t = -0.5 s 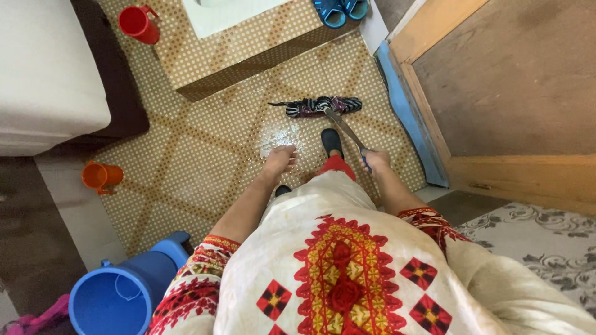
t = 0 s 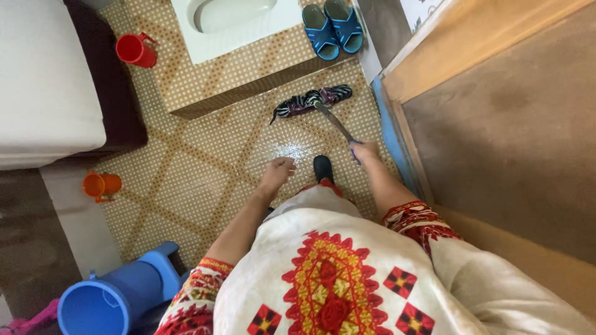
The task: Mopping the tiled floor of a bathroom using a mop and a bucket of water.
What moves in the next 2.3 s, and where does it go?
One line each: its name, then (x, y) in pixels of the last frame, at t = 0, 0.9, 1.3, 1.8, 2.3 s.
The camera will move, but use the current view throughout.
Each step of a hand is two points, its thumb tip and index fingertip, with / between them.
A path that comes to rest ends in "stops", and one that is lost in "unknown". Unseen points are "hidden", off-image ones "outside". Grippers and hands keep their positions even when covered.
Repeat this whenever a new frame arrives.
mop with striped cloth head: (319, 105) (326, 147) (328, 166) (336, 112) (330, 115)
left hand: (291, 162)/(295, 162) (284, 196)/(289, 195) (291, 206)/(296, 205) (286, 171)/(290, 173) (281, 165)/(285, 167)
right hand: (350, 142)/(349, 147) (352, 196)/(352, 190) (354, 210)/(352, 210) (353, 157)/(352, 162) (342, 164)/(339, 163)

